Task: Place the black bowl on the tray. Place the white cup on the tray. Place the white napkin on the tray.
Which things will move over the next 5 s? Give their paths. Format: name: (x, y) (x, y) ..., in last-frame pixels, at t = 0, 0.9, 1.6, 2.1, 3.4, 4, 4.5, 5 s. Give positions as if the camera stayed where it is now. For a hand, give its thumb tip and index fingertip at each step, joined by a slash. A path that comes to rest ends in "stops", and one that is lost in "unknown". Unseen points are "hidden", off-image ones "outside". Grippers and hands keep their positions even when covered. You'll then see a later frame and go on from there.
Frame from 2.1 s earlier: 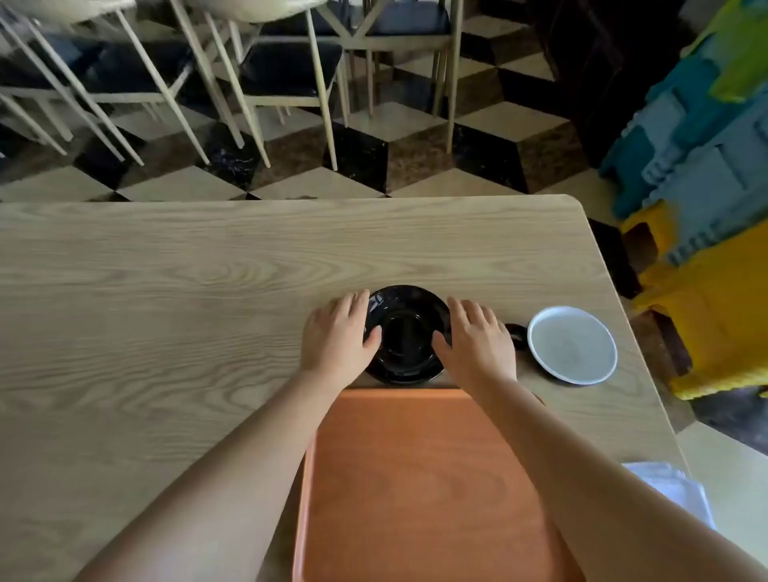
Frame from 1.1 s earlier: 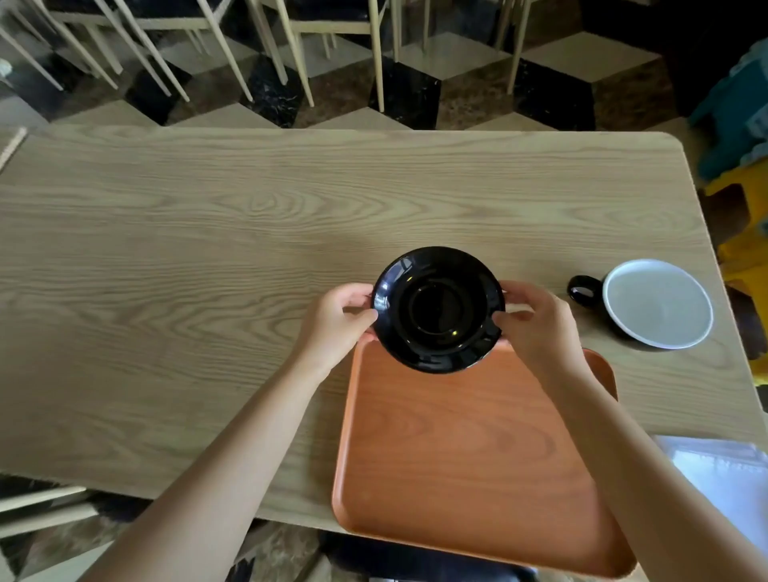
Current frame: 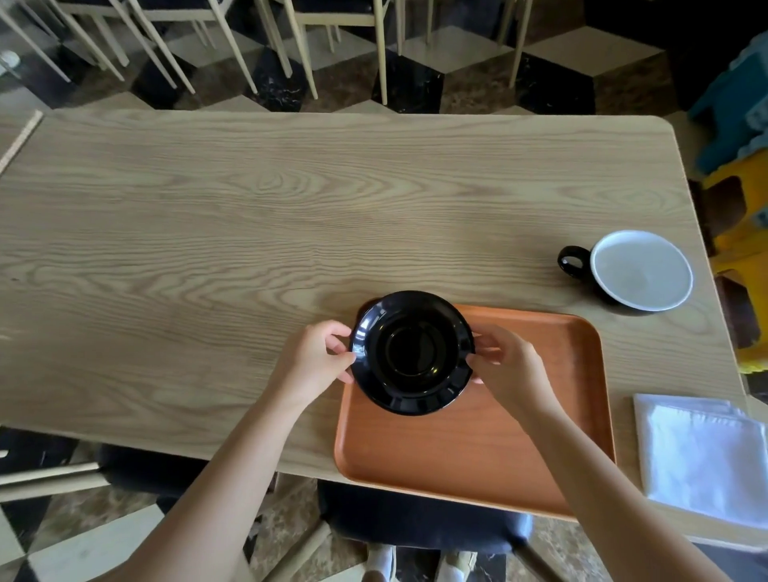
black saucer-like bowl: (412, 352) (397, 345) stops
white cup with black handle: (641, 271) (631, 272) (595, 313) (563, 338) (570, 337) stops
folded white napkin: (706, 460) (706, 460) (706, 460) (706, 460) (706, 460) (710, 456) (576, 450) (548, 447)
left hand: (352, 354)/(354, 333) (593, 304)/(599, 259) (551, 353)/(551, 316) (529, 377)/(519, 345) (665, 535)/(662, 471) (657, 543)/(679, 466) (526, 487)/(563, 458) (524, 502)/(530, 463)
right hand: (471, 360)/(459, 328) (636, 323)/(658, 277) (613, 372)/(627, 318) (591, 388)/(594, 335) (729, 505)/(749, 463) outside (631, 468)/(625, 438) (602, 480)/(600, 446)

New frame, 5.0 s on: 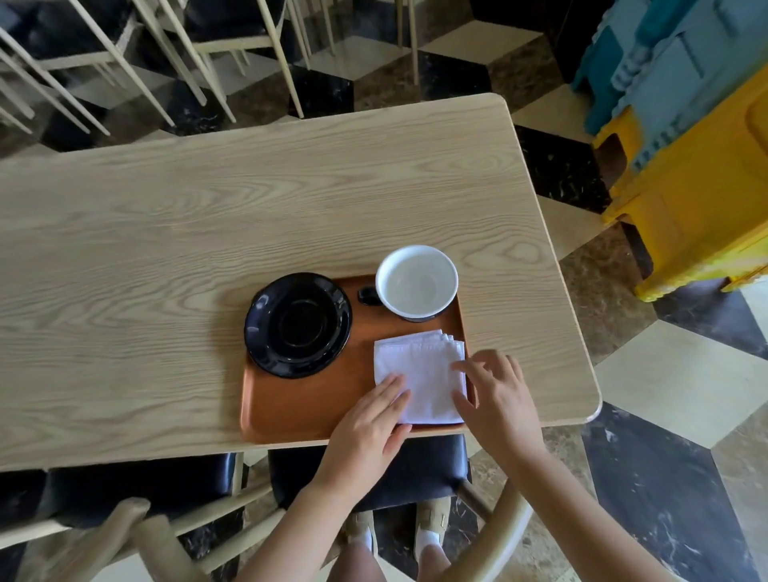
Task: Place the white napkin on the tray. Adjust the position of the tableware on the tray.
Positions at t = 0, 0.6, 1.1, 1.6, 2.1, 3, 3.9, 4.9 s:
black saucer-like bowl: (298, 324) (298, 324) (303, 322) (314, 326) (315, 354) (301, 360) stops
white cup with black handle: (416, 282) (416, 282) (416, 282) (416, 282) (416, 282) (416, 282) (403, 293) (400, 297)
left hand: (406, 426)/(407, 393) (418, 449)/(415, 398) (298, 372)/(301, 346) (285, 380)/(285, 362) (284, 416)/(282, 394) (362, 290)/(354, 260) (367, 295)/(363, 286) (413, 420)/(418, 376)
right hand: (462, 392)/(456, 365) (445, 413)/(436, 375) (348, 371)/(336, 340) (328, 380)/(328, 352) (324, 410)/(324, 381) (432, 289)/(448, 252) (447, 298)/(427, 266) (438, 403)/(439, 366)

